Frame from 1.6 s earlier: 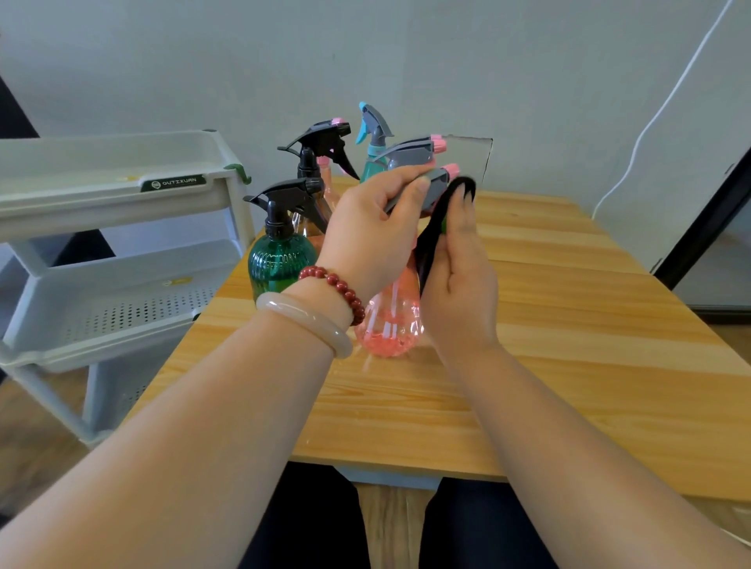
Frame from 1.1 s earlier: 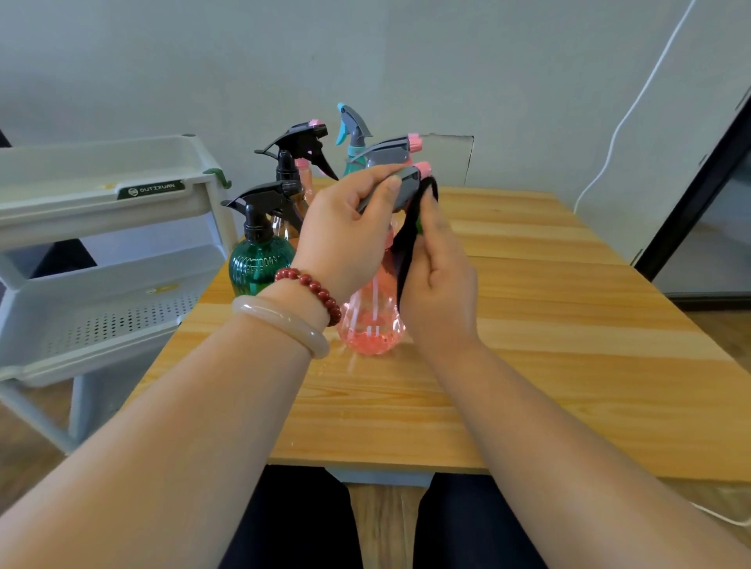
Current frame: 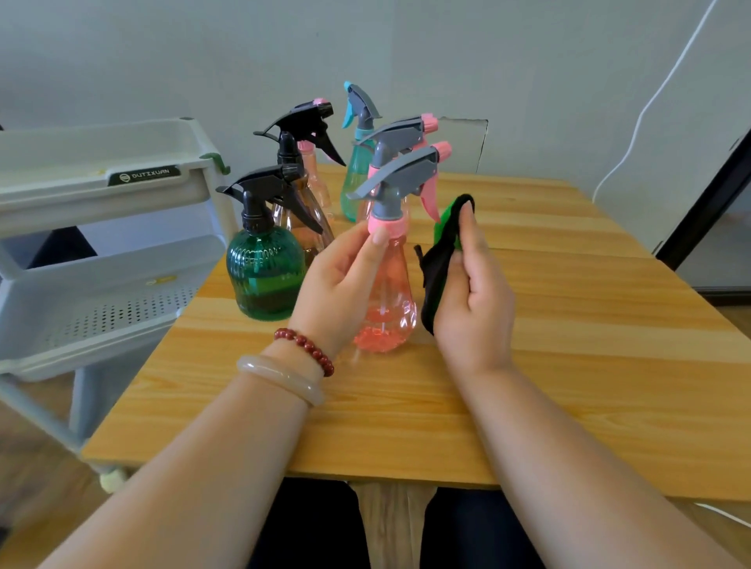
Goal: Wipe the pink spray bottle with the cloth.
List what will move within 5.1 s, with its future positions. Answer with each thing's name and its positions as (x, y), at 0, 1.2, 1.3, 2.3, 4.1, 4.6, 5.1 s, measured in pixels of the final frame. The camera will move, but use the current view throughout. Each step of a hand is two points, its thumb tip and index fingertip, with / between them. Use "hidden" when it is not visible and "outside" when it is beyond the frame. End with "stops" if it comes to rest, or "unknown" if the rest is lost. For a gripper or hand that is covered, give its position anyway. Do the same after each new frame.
pink spray bottle with gray head: (388, 260) (369, 252) (372, 250) (370, 255) (370, 260) (378, 284) (383, 260)
black and green cloth: (438, 260) (379, 264) (382, 250) (384, 285) (396, 237) (407, 245) (419, 253)
left hand: (378, 226)/(405, 234) (356, 234)/(379, 209) (362, 239)/(386, 214) (361, 245)/(372, 212) (361, 248)/(364, 221) (366, 257)/(367, 223) (368, 256)/(366, 218)
right hand: (456, 259)/(468, 207) (371, 278)/(386, 214) (374, 261)/(394, 191) (382, 233)/(385, 220) (415, 273)/(390, 240) unknown

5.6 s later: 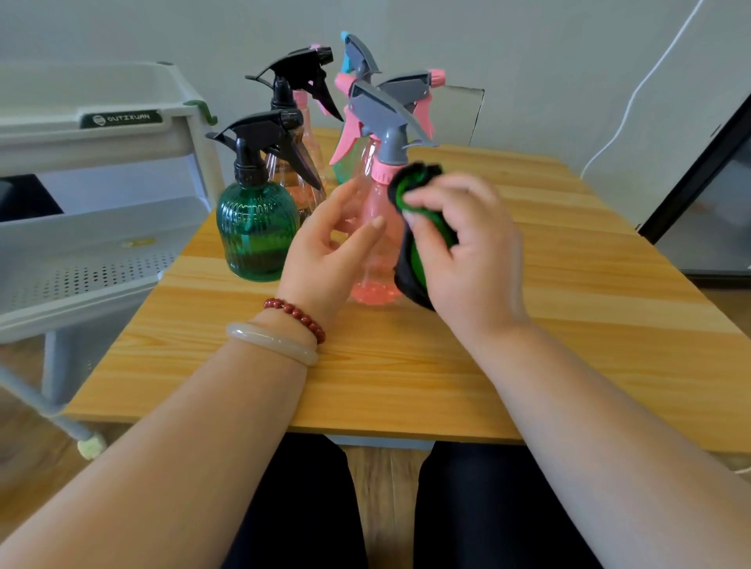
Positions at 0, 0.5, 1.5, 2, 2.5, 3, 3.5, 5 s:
pink spray bottle with gray head: (384, 211) (380, 213) (380, 212) (379, 212) (387, 210) (379, 208) (361, 193) (371, 176)
black and green cloth: (413, 238) (404, 240) (406, 227) (407, 254) (416, 237) (415, 243) (403, 234) (388, 201)
left hand: (378, 214)/(367, 170) (374, 211)/(366, 182) (386, 219)/(375, 183) (372, 216)/(369, 180) (382, 220)/(378, 185) (373, 217)/(366, 184) (371, 200)/(350, 176) (371, 201)/(390, 191)
right hand: (419, 208)/(412, 198) (411, 203)/(400, 191) (412, 196)/(399, 183) (409, 221)/(398, 211) (416, 195)/(409, 181) (410, 201)/(418, 189) (398, 208)/(396, 196) (390, 228)/(379, 190)

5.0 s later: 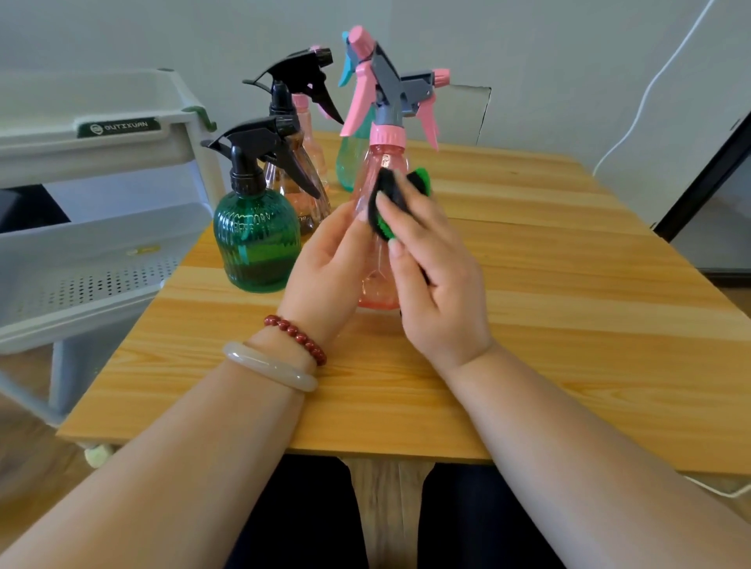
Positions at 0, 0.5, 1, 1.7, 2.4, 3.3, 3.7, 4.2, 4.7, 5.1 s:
pink spray bottle with gray head: (373, 182) (389, 193) (390, 186) (390, 183) (393, 182) (385, 169) (392, 179) (385, 180) (388, 176) (397, 178)
black and green cloth: (392, 209) (419, 215) (418, 214) (429, 228) (421, 204) (382, 214) (429, 232) (403, 216) (421, 211) (431, 213)
left hand: (373, 209)/(394, 197) (376, 210)/(381, 191) (377, 205)/(382, 204) (367, 201)/(378, 204) (382, 222)/(375, 178) (364, 210)/(370, 173) (373, 212)/(368, 178) (367, 209)/(365, 174) (361, 202)/(370, 170) (360, 203)/(374, 175)
right hand: (394, 237)/(382, 196) (417, 226)/(415, 184) (417, 227)/(412, 184) (406, 223)/(400, 195) (418, 220)/(417, 178) (393, 238)/(380, 200) (401, 225)/(412, 208) (400, 226)/(399, 188) (420, 220)/(418, 184) (434, 214)/(424, 184)

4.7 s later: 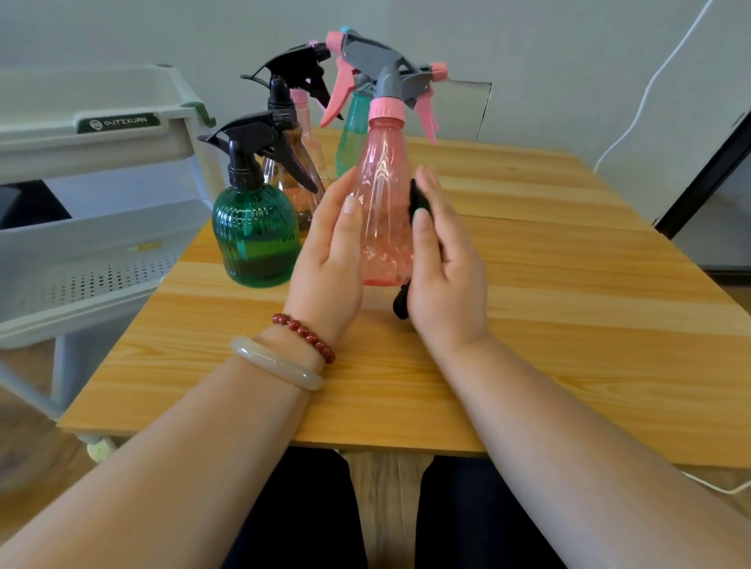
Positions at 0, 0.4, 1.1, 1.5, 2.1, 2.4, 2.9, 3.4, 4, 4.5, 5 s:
pink spray bottle with gray head: (384, 170) (393, 172) (394, 174) (393, 176) (405, 168) (413, 179) (400, 162) (405, 171) (380, 161) (388, 170) (399, 165)
black and green cloth: (418, 205) (427, 207) (412, 209) (401, 213) (440, 201) (437, 206) (398, 220) (435, 200) (410, 214) (407, 211) (417, 238)
left hand: (357, 196)/(366, 165) (356, 197)/(371, 169) (390, 206)/(369, 172) (387, 207)/(371, 174) (392, 214)/(374, 161) (404, 225)/(384, 173) (380, 217)/(369, 169) (380, 213)/(369, 168) (387, 212)/(356, 153) (377, 212)/(363, 160) (376, 212)/(356, 166)
right hand: (416, 214)/(414, 178) (431, 208)/(421, 179) (419, 217)/(412, 176) (414, 220)/(408, 176) (430, 209)/(430, 173) (445, 208)/(429, 181) (410, 225)/(401, 175) (434, 209)/(418, 173) (406, 222)/(408, 173) (411, 213)/(405, 164) (433, 209)/(400, 194)

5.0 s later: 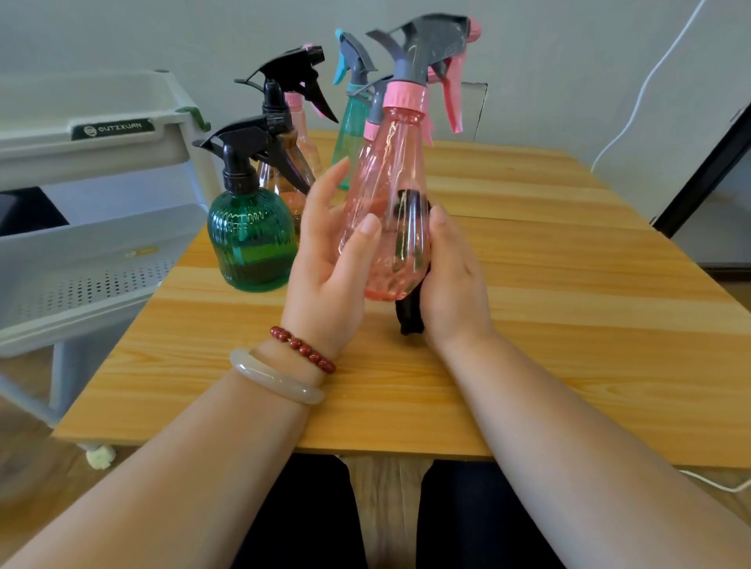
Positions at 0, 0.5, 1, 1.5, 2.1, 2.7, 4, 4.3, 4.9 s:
pink spray bottle with gray head: (393, 168) (372, 163) (395, 172) (390, 166) (385, 168) (383, 170) (388, 159) (387, 174) (428, 273)
black and green cloth: (413, 241) (391, 213) (426, 201) (423, 208) (418, 207) (419, 203) (446, 223) (466, 244) (576, 320)
left hand: (370, 216)/(350, 169) (387, 219)/(347, 165) (386, 226)/(360, 172) (383, 219)/(363, 168) (369, 217)/(350, 160) (374, 226)/(340, 161) (384, 209)/(352, 134) (402, 281)/(421, 177) (483, 364)/(503, 209)
right hand: (428, 211)/(395, 197) (399, 225)/(393, 176) (424, 208)/(411, 168) (424, 218)/(416, 174) (414, 219)/(416, 172) (412, 213)/(400, 171) (390, 226)/(401, 171) (403, 248)/(393, 190) (501, 274)/(469, 246)

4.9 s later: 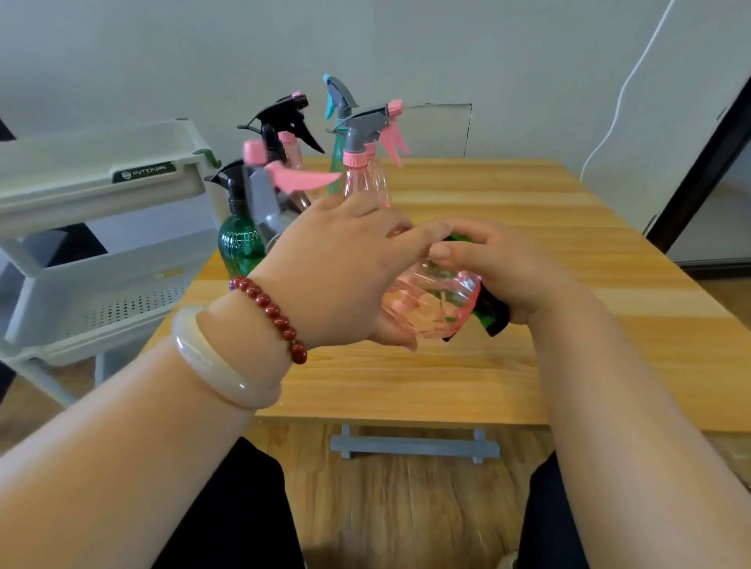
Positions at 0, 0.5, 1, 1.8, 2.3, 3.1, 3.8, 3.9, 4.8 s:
pink spray bottle with gray head: (375, 270) (345, 261) (350, 261) (343, 274) (346, 270) (337, 263) (334, 259) (329, 253) (337, 259)
black and green cloth: (487, 299) (388, 224) (415, 242) (411, 263) (416, 266) (403, 285) (399, 278) (386, 273) (407, 291)
left hand: (424, 340)/(439, 216) (410, 285)/(378, 187) (410, 290)/(376, 193) (399, 306)/(367, 206) (408, 297)/(370, 195) (390, 220)/(364, 198) (378, 208)/(358, 193) (375, 210)/(360, 191) (362, 212)/(365, 187)
right hand: (426, 266)/(405, 247) (401, 233)/(378, 202) (417, 214)/(391, 195) (400, 224)/(372, 212) (411, 223)/(381, 206) (407, 219)/(387, 193) (419, 207)/(392, 188) (409, 219)/(387, 186) (404, 215)/(368, 220)

